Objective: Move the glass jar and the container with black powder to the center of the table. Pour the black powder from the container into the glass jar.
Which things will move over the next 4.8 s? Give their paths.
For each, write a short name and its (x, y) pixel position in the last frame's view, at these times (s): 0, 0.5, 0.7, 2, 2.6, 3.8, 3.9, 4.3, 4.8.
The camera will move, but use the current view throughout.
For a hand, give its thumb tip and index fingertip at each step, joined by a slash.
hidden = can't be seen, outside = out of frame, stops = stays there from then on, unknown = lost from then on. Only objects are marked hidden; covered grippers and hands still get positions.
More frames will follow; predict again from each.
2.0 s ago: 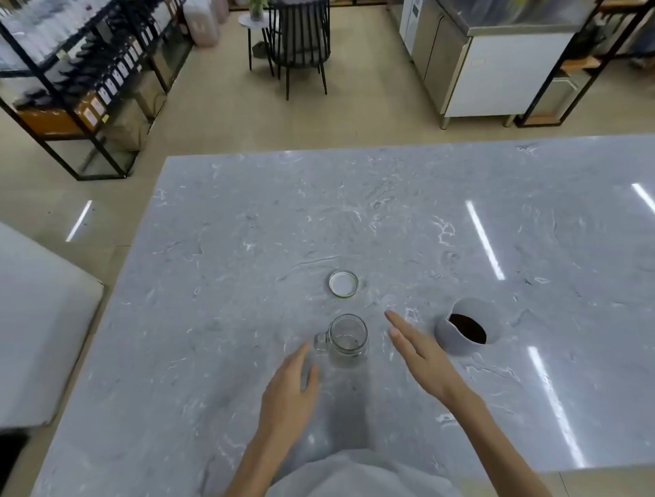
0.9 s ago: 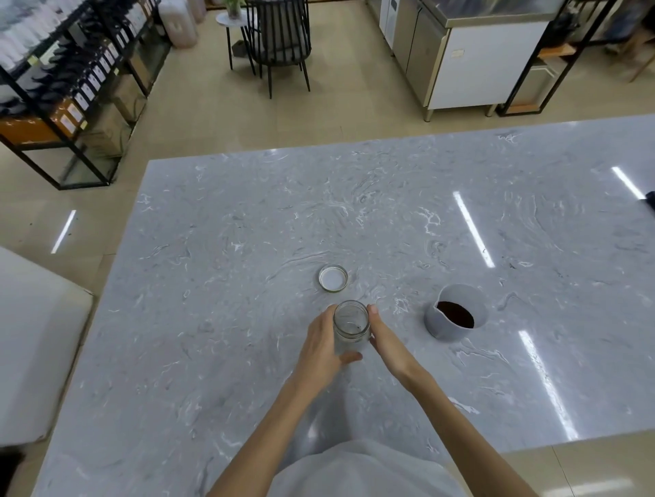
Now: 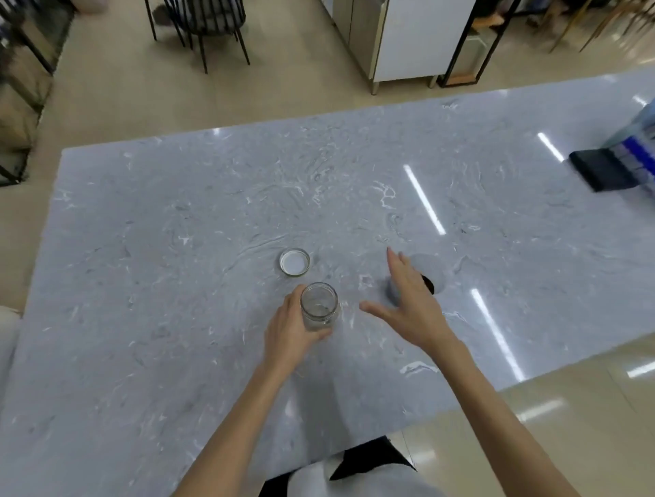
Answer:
glass jar with handle: (319, 306) (324, 302) (324, 302) (326, 300) (331, 294) (419, 148) (421, 138) (422, 120) (431, 113)
translucent plastic measuring cup: (420, 279) (403, 279) (397, 274) (388, 283) (387, 283) (508, 46) (506, 27) outside outside
left hand: (334, 331)/(306, 287) (338, 325)/(307, 278) (340, 324)/(306, 279) (340, 328)/(315, 285) (350, 318)/(322, 274) (452, 159)/(410, 110) (458, 144)/(411, 103) (467, 116)/(412, 82) (480, 108)/(420, 81)
right hand: (360, 301)/(391, 248) (399, 297)/(401, 251) (393, 297)/(394, 250) (377, 295)/(392, 256) (382, 298)/(389, 255) (505, 84)/(461, 14) (504, 70)/outside (490, 32)/outside (501, 35)/outside

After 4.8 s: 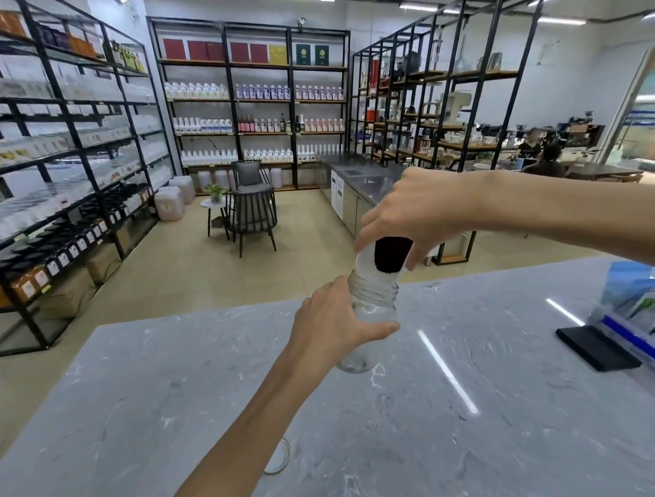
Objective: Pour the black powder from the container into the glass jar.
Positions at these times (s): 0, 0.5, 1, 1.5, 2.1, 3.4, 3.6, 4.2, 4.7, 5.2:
glass jar with handle: (366, 322) (367, 306) (364, 294) (364, 294) (367, 295) (371, 294) (371, 297) (371, 293) (364, 288) (361, 287)
translucent plastic measuring cup: (391, 251) (388, 241) (382, 223) (383, 222) (381, 224) (385, 226) (385, 228) (378, 210) (377, 216) (378, 216)
left hand: (398, 321)/(357, 299) (402, 305)/(355, 282) (398, 289)/(349, 266) (398, 288)/(348, 268) (402, 288)/(352, 269) (404, 288)/(354, 270) (404, 289)/(354, 272) (405, 285)/(360, 268) (396, 279)/(351, 260) (395, 276)/(348, 260)
right hand: (400, 276)/(346, 248) (401, 258)/(346, 239) (395, 241)/(337, 220) (398, 242)/(340, 215) (399, 242)/(347, 222) (403, 243)/(346, 226) (402, 246)/(345, 228) (399, 233)/(342, 209) (400, 237)/(339, 219) (398, 235)/(337, 216)

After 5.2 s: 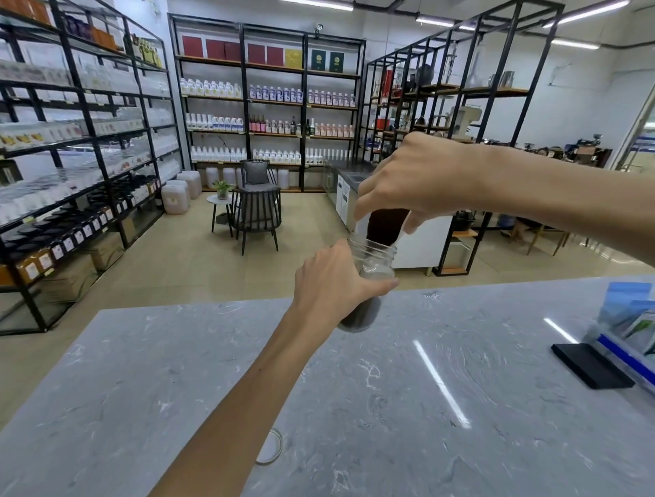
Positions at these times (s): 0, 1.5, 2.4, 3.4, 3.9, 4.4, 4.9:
glass jar with handle: (365, 284) (366, 295) (373, 294) (379, 289) (381, 292) (379, 279) (380, 254)
translucent plastic measuring cup: (386, 216) (385, 233) (394, 233) (399, 221) (400, 224) (398, 205) (397, 177)
left hand: (398, 274)/(354, 257) (396, 285)/(351, 271) (404, 284)/(358, 269) (409, 278)/(363, 266) (410, 281)/(364, 270) (408, 266)/(361, 255) (408, 243)/(360, 233)
right hand: (404, 235)/(347, 213) (399, 244)/(349, 229) (403, 250)/(353, 233) (412, 236)/(365, 221) (410, 230)/(376, 223) (411, 219)/(370, 208) (401, 185)/(362, 185)

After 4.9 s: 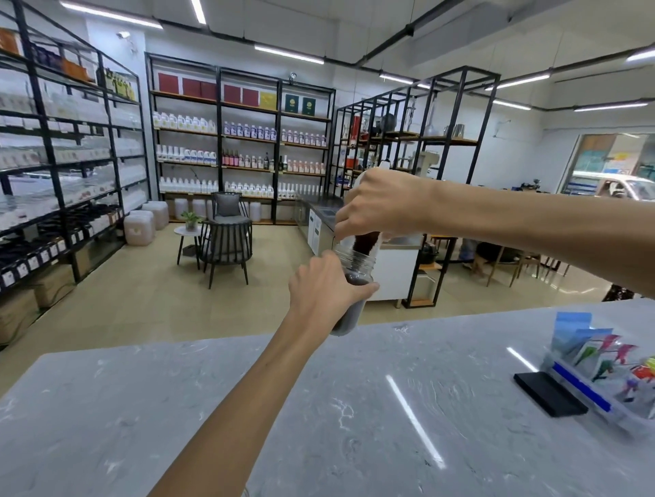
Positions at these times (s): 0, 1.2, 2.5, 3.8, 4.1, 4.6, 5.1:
glass jar with handle: (352, 291) (354, 278) (364, 295) (357, 307) (357, 314) (348, 356) (338, 363)
translucent plastic measuring cup: (366, 220) (380, 207) (388, 214) (384, 232) (387, 247) (360, 280) (372, 295)
left hand: (378, 280)/(333, 270) (381, 269)/(338, 253) (393, 285)/(348, 273) (386, 295)/(342, 285) (387, 309)/(348, 293) (379, 363)/(337, 289) (369, 370)/(319, 299)
right hand: (370, 227)/(335, 226) (388, 226)/(340, 210) (385, 230)/(350, 227) (389, 239)/(353, 233) (397, 273)/(356, 242) (364, 312)/(336, 247) (382, 328)/(349, 268)

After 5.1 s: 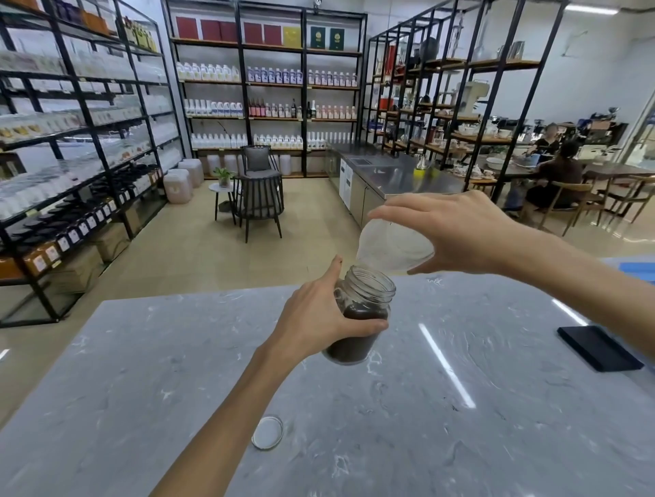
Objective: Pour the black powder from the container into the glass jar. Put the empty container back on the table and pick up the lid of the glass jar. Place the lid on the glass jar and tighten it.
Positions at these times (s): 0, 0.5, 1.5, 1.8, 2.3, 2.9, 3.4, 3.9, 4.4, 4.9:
glass jar with handle: (358, 316) (356, 325) (285, 488) outside outside outside outside outside stops
translucent plastic measuring cup: (395, 244) (389, 264) (382, 454) outside outside outside outside outside stops
gold metal jar lid: (267, 432) (267, 432) (267, 432) (267, 432) (267, 432) (267, 432) (267, 432) (267, 432) (263, 436) (311, 436)
left hand: (390, 324)/(339, 250) (388, 331)/(338, 258) outside/(271, 438) outside/(261, 473) outside/(257, 477) outside/(256, 472) outside/(254, 477) outside/(263, 481) stops
right hand: (406, 280)/(370, 214) (407, 286)/(364, 242) (372, 486)/(380, 411) outside/(368, 455) outside/(356, 467) outside/(360, 456) outside/(362, 452) (279, 428)/(283, 402) (260, 456)/(254, 419) (318, 425)/(305, 431)

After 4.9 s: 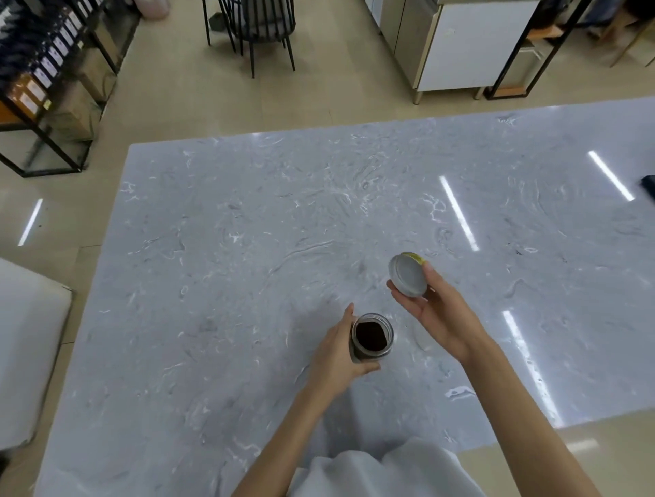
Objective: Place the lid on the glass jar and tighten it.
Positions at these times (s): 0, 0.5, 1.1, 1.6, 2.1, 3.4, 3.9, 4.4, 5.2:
glass jar with handle: (370, 338) (369, 339) (368, 340) (367, 340) (366, 342) (359, 344) (351, 347) (357, 341) (359, 334)
gold metal jar lid: (408, 275) (374, 333) (371, 334) (371, 334) (371, 337) (363, 338) (355, 340) (364, 327) (357, 326)
left hand: (382, 366)/(349, 304) (384, 364)/(350, 304) (387, 361)/(350, 302) (384, 365)/(352, 302) (383, 363)/(356, 303) (368, 358)/(359, 304) (358, 360)/(341, 303) (373, 355)/(321, 306) (380, 355)/(332, 291)
right hand: (422, 266)/(400, 270) (365, 355)/(373, 323) (365, 358)/(375, 309) (371, 356)/(368, 301) (357, 360)/(358, 306) (350, 335)/(349, 327) (343, 335)/(344, 330) (346, 338)/(364, 298) (446, 362)/(447, 288)

